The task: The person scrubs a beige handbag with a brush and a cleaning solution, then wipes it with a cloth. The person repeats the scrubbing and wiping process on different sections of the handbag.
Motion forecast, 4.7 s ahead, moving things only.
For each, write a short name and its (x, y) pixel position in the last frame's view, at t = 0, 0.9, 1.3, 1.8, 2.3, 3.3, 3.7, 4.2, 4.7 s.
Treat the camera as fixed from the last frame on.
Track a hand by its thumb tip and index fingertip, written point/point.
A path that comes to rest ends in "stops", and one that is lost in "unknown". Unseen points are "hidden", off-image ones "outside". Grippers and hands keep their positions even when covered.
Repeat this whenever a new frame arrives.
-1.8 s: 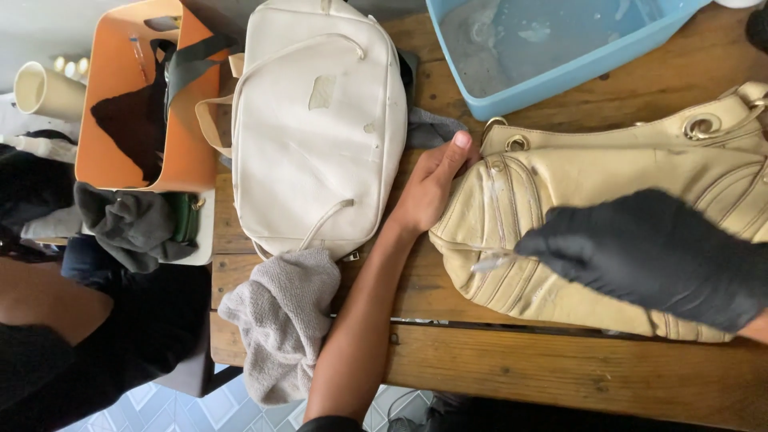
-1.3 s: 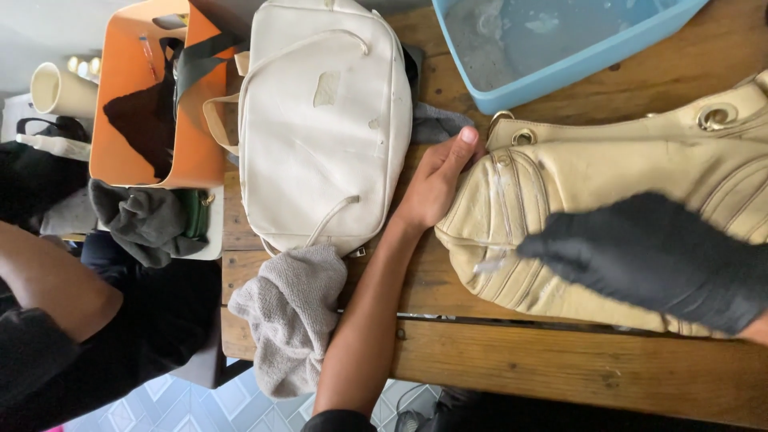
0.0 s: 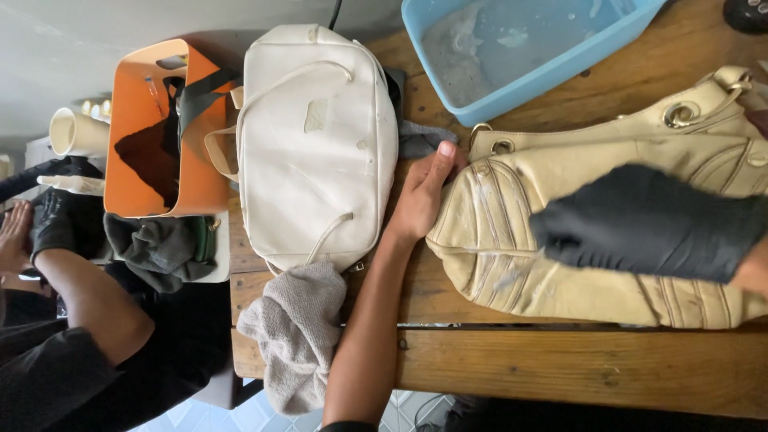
clear toothbrush: (528, 263) (555, 248) (536, 265) (568, 251) (568, 260) (567, 263) (579, 246) (555, 266) (579, 223)
right hand: (568, 254)/(582, 263) (592, 233)/(606, 240) (581, 250)/(588, 265) (598, 236)/(622, 248) (603, 234)/(620, 256) (617, 240)/(617, 258) (626, 219)/(638, 251) (562, 255)/(584, 251) (603, 206)/(616, 215)

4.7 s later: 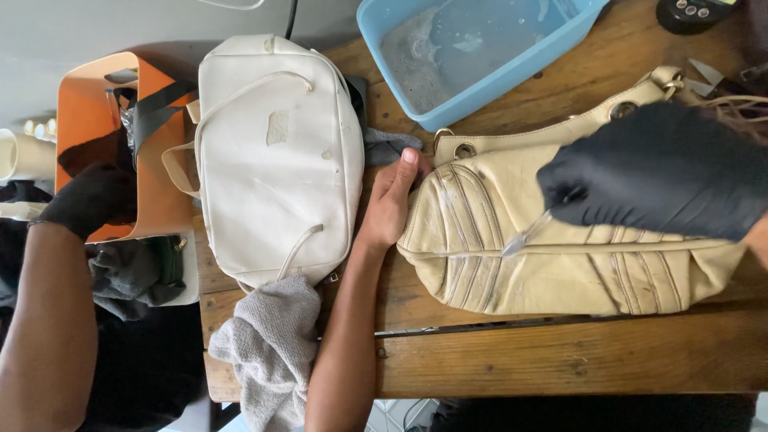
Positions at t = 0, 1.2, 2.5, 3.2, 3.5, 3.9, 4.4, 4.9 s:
clear toothbrush: (540, 223) (506, 145) (542, 277) (513, 283) (518, 267) (495, 302) (497, 318) (510, 312)
right hand: (560, 206)/(573, 214) (548, 147)/(533, 125) (577, 300)/(551, 272) (539, 304)/(521, 280) (545, 285)/(530, 263) (530, 319)/(504, 294) (535, 331)/(508, 314) (541, 315)/(523, 301)

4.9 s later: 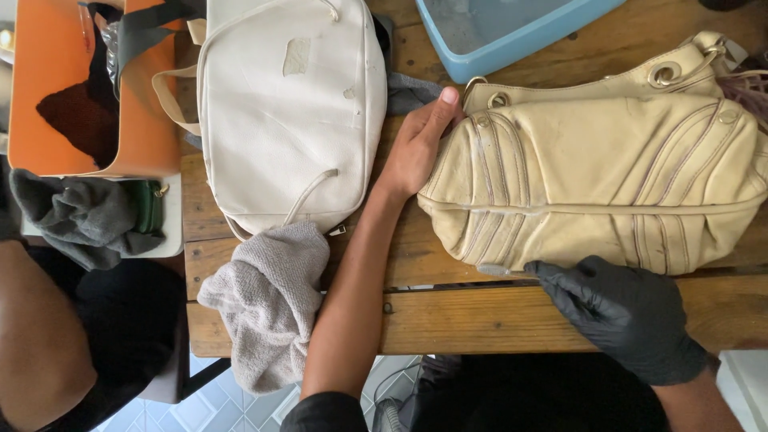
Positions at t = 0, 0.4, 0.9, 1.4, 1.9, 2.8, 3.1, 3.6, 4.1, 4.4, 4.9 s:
clear toothbrush: (526, 274) (542, 260) (539, 236) (614, 215) (617, 214) (636, 208) (644, 206) (644, 204) (698, 199) (694, 202) (690, 204)
light gray towel: (265, 302) (265, 302) (265, 302) (286, 283) (271, 299) (455, 234) (463, 187) (424, 271) (524, 235) (423, 261) (463, 231)
left hand: (452, 90)/(448, 138) (453, 88)/(450, 139) (452, 92)/(440, 132) (327, 298)/(288, 298) (251, 337)/(217, 360) (513, 251)/(520, 229) (569, 251)/(562, 202) (505, 314)/(501, 280) (644, 298)/(610, 249) (483, 272)/(443, 223) (612, 278)/(552, 254)
right hand: (556, 278)/(541, 262) (564, 277)/(551, 255) (565, 252)/(552, 231) (630, 240)/(641, 211) (629, 241)/(646, 210) (644, 230)/(657, 209) (653, 228)/(665, 211) (658, 231)/(667, 214) (701, 227)/(712, 203) (695, 229)/(710, 204) (690, 232)/(708, 209)

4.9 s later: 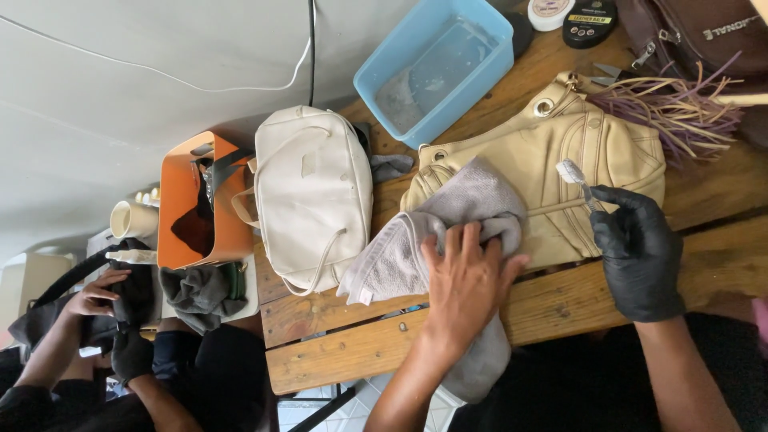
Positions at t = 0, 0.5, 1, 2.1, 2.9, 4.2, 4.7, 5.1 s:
clear toothbrush: (587, 193) (587, 192) (586, 193) (580, 196) (581, 196) (578, 200) (571, 206) (566, 203)
light gray towel: (446, 254) (446, 248) (452, 256) (465, 261) (469, 237) (455, 313) (357, 319) (345, 306)
left hand: (528, 259)/(492, 253) (491, 236)/(492, 240) (487, 234)/(487, 228) (468, 254)/(458, 234) (472, 224)/(438, 179) (452, 312)/(447, 274) (333, 283)/(340, 282) (424, 188)/(416, 199)
right hand: (596, 214)/(601, 193) (597, 211)/(601, 192) (595, 212)/(598, 194) (592, 216)/(593, 198) (589, 215)/(593, 200) (589, 217)/(591, 201) (584, 223)/(583, 206) (582, 220)/(581, 203)

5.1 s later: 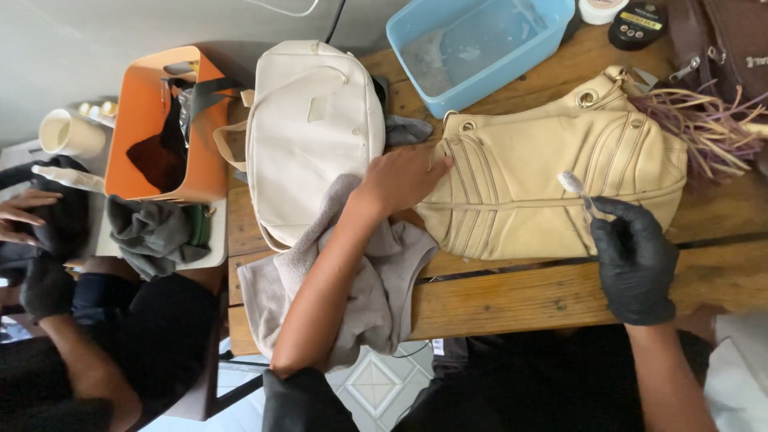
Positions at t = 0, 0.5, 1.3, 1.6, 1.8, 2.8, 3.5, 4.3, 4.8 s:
beige leather handbag: (550, 175) (546, 176) (541, 213) (544, 213) (538, 215) (512, 230) (507, 226) (520, 213) (520, 213)
clear toothbrush: (588, 202) (548, 218) (689, 201) (676, 211) (654, 207) (629, 153) (457, 32) (597, 148) (584, 171)
left hand: (451, 157)/(431, 169) (447, 146)/(429, 167) (447, 226)/(419, 244) (465, 157)/(453, 161) (489, 173)/(491, 169) (522, 154)/(496, 115) (496, 184)/(504, 175) (512, 171)/(503, 183) (516, 169)/(511, 179)
right hand: (600, 221)/(603, 204) (565, 230)/(571, 220) (661, 226)/(687, 202) (660, 231)/(684, 214) (648, 225)/(665, 211) (665, 181)/(660, 157) (457, 14)/(473, 22) (626, 128)/(602, 108) (609, 182)/(599, 172)

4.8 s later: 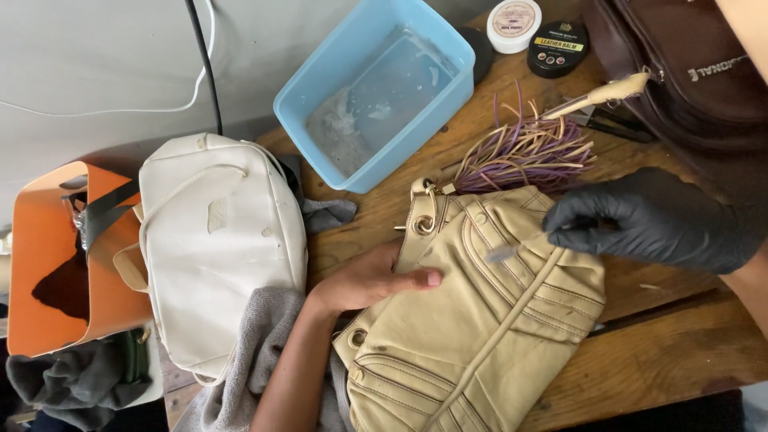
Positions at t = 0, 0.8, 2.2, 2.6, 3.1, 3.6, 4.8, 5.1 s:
clear toothbrush: (532, 240) (534, 230) (521, 248) (487, 215) (499, 237) (504, 252) (525, 263) (527, 254)
left hand: (441, 278)/(448, 271) (436, 279)/(420, 286) (436, 279)/(430, 280) (438, 282)/(415, 286) (437, 281)/(432, 280) (437, 282)/(437, 276) (439, 281)/(423, 285) (440, 282)/(424, 284)
right hand: (563, 251)/(549, 239) (539, 233)/(584, 212) (533, 250)/(567, 241) (511, 220)/(547, 218) (521, 243)/(549, 241) (523, 255)/(557, 249) (538, 256)/(584, 243) (539, 250)/(579, 246)

